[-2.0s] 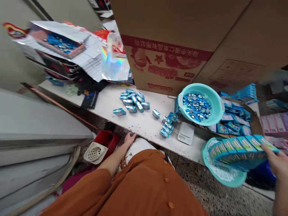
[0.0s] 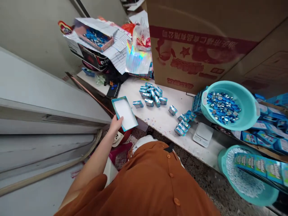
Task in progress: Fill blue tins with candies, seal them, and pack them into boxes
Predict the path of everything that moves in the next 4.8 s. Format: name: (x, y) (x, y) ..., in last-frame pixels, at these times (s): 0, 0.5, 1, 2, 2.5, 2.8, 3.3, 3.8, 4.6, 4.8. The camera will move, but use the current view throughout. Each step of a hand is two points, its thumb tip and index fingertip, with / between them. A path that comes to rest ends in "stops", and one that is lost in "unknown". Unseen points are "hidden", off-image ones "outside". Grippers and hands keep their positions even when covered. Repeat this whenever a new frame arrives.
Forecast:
teal cardboard display tray: (125, 113) (115, 102) (121, 102) (130, 102) stops
small blue candy box: (138, 104) (138, 104) (138, 104) (139, 105) (149, 104) (147, 106) (138, 107) (146, 110) stops
small blue candy box: (149, 103) (149, 103) (149, 103) (149, 103) (150, 102) (149, 102) (142, 105) (149, 107) stops
small blue candy box: (157, 101) (157, 101) (157, 101) (157, 101) (157, 101) (157, 101) (157, 101) (156, 103) (151, 106) (150, 105)
small blue candy box: (163, 101) (163, 101) (163, 101) (163, 101) (163, 101) (161, 100) (162, 100) (162, 99) (160, 101) (155, 103)
left hand: (123, 117)/(121, 114) (115, 106)/(115, 105) unknown

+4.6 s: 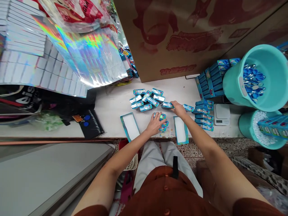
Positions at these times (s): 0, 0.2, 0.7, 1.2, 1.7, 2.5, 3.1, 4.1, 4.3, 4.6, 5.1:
small blue candy box: (163, 128) (161, 128) (161, 128) (159, 127) (153, 138) (127, 135) (131, 132) (134, 129) (130, 123) hidden hidden
small blue candy box: (164, 123) (163, 122) (164, 123) (161, 121) (154, 132) (126, 129) (130, 127) (131, 123) (129, 119) hidden hidden
small blue candy box: (161, 116) (160, 117) (159, 117) (158, 116) (155, 126) (124, 123) (129, 121) (127, 118) (127, 116) hidden hidden
small blue candy box: (167, 105) (163, 111) (162, 111) (161, 111) (155, 120) (122, 118) (127, 116) (124, 113) (123, 112) (120, 113) (120, 113)
small blue candy box: hidden hidden hidden (137, 105) (137, 105) (137, 105) (137, 105) (137, 105) (137, 105) (138, 105) (142, 112)
small blue candy box: hidden hidden hidden (146, 107) (146, 107) (146, 107) (146, 107) (146, 107) (146, 107) (145, 110) (158, 120)
left hand: (160, 128)/(165, 120) (160, 128)/(164, 115) (162, 129)/(164, 114) (151, 116)/(153, 109) (149, 124)/(149, 116) (114, 125)/(115, 118) (120, 123)/(121, 117) (138, 129)/(119, 124) (134, 122)/(122, 115) (137, 111)/(137, 107) (139, 119)/(138, 112)
right hand: (172, 109)/(169, 104) (169, 115)/(164, 110) (166, 115)/(160, 108) (169, 114)/(166, 109) unknown

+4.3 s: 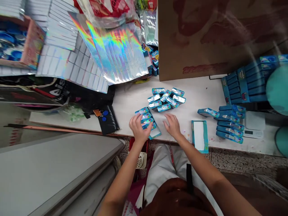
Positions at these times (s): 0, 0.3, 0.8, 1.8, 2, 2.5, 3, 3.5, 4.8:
teal cardboard display tray: (150, 127) (152, 131) (152, 131) (152, 131) (152, 131) (152, 131) (152, 131) (147, 124) (144, 121)
small blue candy box: (155, 104) (156, 105) (161, 113) (155, 132) (154, 132) (152, 129) (151, 129) (148, 129) (146, 127)
small blue candy box: (164, 108) (163, 111) (176, 123) (159, 144) (157, 142) (157, 138) (157, 142) (152, 135) (148, 134)
left hand: (152, 123)/(141, 115) (155, 111)/(155, 107) (157, 121)/(158, 112) (152, 138)/(152, 132) (150, 138)/(150, 131) (149, 134)/(150, 126) (151, 135)/(147, 125) (148, 137)/(147, 133) (147, 135)/(147, 131)
right hand: (164, 122)/(162, 114) (168, 113)/(165, 106) (183, 129)/(179, 122) (166, 146)/(160, 145) (163, 144)/(158, 142) (163, 140)/(158, 139) (165, 143)/(159, 142) (160, 136)/(154, 132) (153, 132)/(153, 130)

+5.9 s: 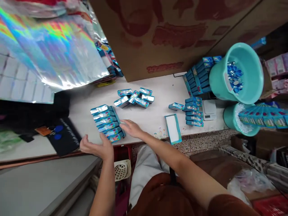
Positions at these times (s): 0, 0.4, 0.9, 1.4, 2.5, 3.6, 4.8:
bunch of blue candy boxes: (122, 101) (122, 101) (123, 102) (126, 98) (149, 137) (176, 123) (175, 123)
bunch of blue candy boxes: (144, 101) (144, 101) (144, 101) (146, 99) (153, 107) (204, 136) (202, 140)
left hand: (106, 134)/(93, 132) (129, 108)/(123, 92) (122, 106)/(120, 101) (127, 104)/(126, 91) (151, 143)/(149, 128) (176, 129)/(179, 120) (173, 121)/(178, 122)
right hand: (121, 124)/(120, 121) (174, 119)/(172, 115) (142, 108)/(144, 102) (144, 104)/(142, 100) (155, 113)/(158, 103) (206, 144)/(212, 133) (204, 147)/(209, 137)

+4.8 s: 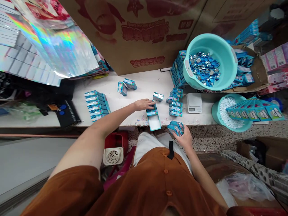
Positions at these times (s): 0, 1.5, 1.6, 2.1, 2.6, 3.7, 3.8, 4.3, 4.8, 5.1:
bunch of blue candy boxes: (152, 110) (152, 111) (152, 110) (153, 108) (152, 110) (148, 104) stops
bunch of blue candy boxes: (176, 128) (178, 138) (178, 139) (179, 134) (166, 126) (151, 117) (152, 117) (151, 113) stops
small blue candy box: (122, 88) (122, 88) (122, 88) (122, 88) (122, 88) (122, 88) (122, 88) (122, 88) (121, 87) (126, 94)
left hand: (149, 108)/(153, 109) (151, 106)/(152, 111) (151, 104)/(151, 108) (152, 106)/(151, 102) (150, 109)/(150, 105) (154, 128)/(150, 123) (153, 127)/(150, 122) (150, 126)/(150, 123) (125, 91)/(117, 87) (124, 96)/(122, 94)
right hand: (174, 132)/(182, 125) (174, 140)/(185, 138) (174, 141)/(185, 139) (175, 138)/(185, 132) (168, 132)/(168, 120) (154, 120)/(148, 114) (154, 119)/(148, 113) (154, 115)/(150, 108) (153, 117)/(155, 107) (146, 104)/(148, 97)

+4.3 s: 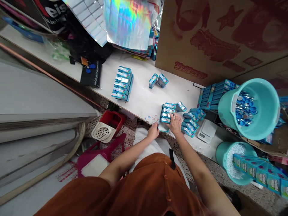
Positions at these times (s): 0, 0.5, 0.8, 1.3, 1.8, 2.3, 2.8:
small blue candy box: (153, 80) (154, 79) (153, 87) (153, 124) (160, 128) (166, 127) (167, 127)
small blue candy box: (162, 80) (162, 80) (162, 80) (161, 82) (195, 134) (179, 148) (167, 135)
left hand: (158, 129)/(159, 126) (156, 86)/(152, 78) (152, 89)/(150, 86) (151, 126)/(154, 122) (161, 132)/(161, 125) (165, 129)/(166, 124) (161, 125)/(161, 118)
right hand: (168, 122)/(169, 113) (169, 124)/(176, 117) (170, 109)/(175, 104) (163, 85)/(163, 80) (191, 134)/(197, 130) (181, 153)/(181, 145) (171, 140)/(166, 134)

